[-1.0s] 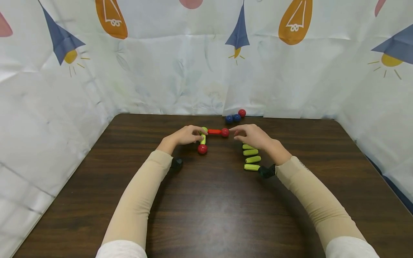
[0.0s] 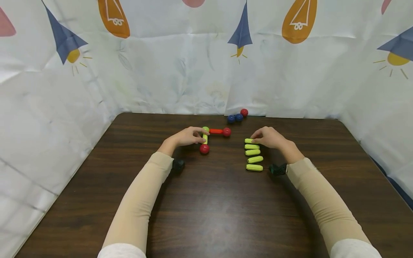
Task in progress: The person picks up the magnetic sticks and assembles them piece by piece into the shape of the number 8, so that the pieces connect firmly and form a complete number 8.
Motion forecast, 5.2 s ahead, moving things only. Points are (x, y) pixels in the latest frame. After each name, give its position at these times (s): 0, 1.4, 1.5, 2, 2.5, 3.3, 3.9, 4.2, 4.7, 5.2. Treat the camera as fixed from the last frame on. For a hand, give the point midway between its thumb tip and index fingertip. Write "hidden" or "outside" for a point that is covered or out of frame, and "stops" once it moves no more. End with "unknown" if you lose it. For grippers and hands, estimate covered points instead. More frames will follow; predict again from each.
yellow-green magnetic stick: (251, 141) (222, 145) (220, 146) (218, 150) stops
left hand: (201, 139) (201, 138) (201, 138) (201, 138) (200, 138) (201, 138) (199, 137) (201, 138) (209, 146) (210, 152)
right hand: (247, 140) (215, 147) (214, 148) (211, 151) (210, 150) (212, 151) (225, 134) (234, 121) (241, 112) (238, 111)

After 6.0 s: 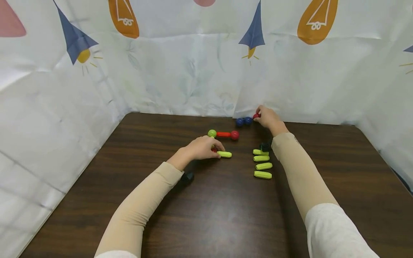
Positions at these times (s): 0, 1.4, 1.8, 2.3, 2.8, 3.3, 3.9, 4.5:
red magnetic ball: (256, 118) (246, 130) (239, 140) (237, 148) (234, 151) stops
right hand: (251, 116) (239, 130) (232, 141) (229, 149) (227, 152) (228, 153) (229, 151) (250, 147)

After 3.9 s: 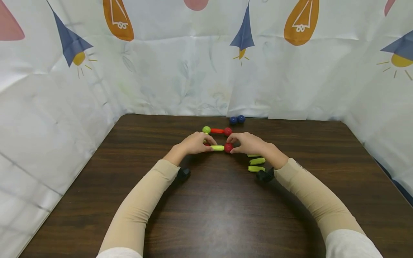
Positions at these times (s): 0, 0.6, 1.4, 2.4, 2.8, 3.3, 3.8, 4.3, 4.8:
yellow-green magnetic stick: (254, 148) (254, 148) (254, 148) (234, 136) (231, 137) (229, 139) stops
right hand: (223, 148) (243, 144) (248, 149) (229, 136) (226, 138) (224, 140) stops

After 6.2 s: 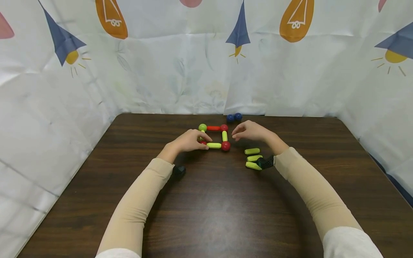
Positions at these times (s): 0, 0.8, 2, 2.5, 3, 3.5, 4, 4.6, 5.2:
yellow-green magnetic stick: (252, 151) (252, 151) (243, 142) (231, 147) (217, 152) (205, 159) (202, 158) (200, 156) (201, 155)
left hand: (204, 145) (199, 145) (196, 143) stops
right hand: (227, 137) (247, 151) (239, 144) (227, 150) (212, 153) (198, 163) (195, 162) (193, 161) (194, 159)

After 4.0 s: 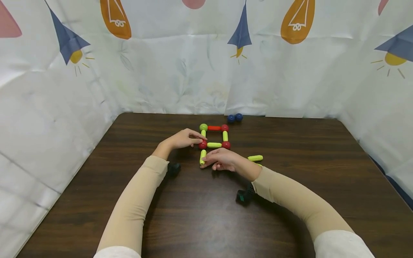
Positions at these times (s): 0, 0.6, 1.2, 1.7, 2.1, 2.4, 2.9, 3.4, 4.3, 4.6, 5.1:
blue magnetic ball: (239, 117) (239, 117) (239, 117) (239, 117) (239, 117) (239, 117) (239, 117) (239, 119) (242, 120) (237, 128) (226, 146)
left hand: (197, 141) (197, 141) (197, 141) (195, 143) (194, 145) (195, 149) (194, 153) stops
right hand: (196, 162) (194, 160) (194, 158) (201, 153) (212, 143) (224, 129) (235, 116) (233, 120) (233, 121) (229, 130) (218, 149)

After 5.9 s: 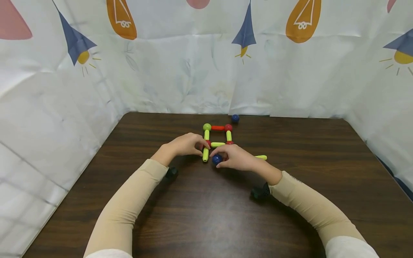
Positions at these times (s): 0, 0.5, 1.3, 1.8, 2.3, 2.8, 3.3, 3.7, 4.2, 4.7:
blue magnetic ball: (217, 160) (208, 166) stops
yellow-green magnetic stick: (261, 157) (261, 157) (261, 157) (261, 157) (261, 157) (261, 157) (258, 157) (257, 155) (246, 152) (232, 157)
right hand: (208, 163) (199, 170) (197, 169) (197, 169) (208, 165) (241, 154) (253, 158) (252, 156) (241, 155) (226, 159)

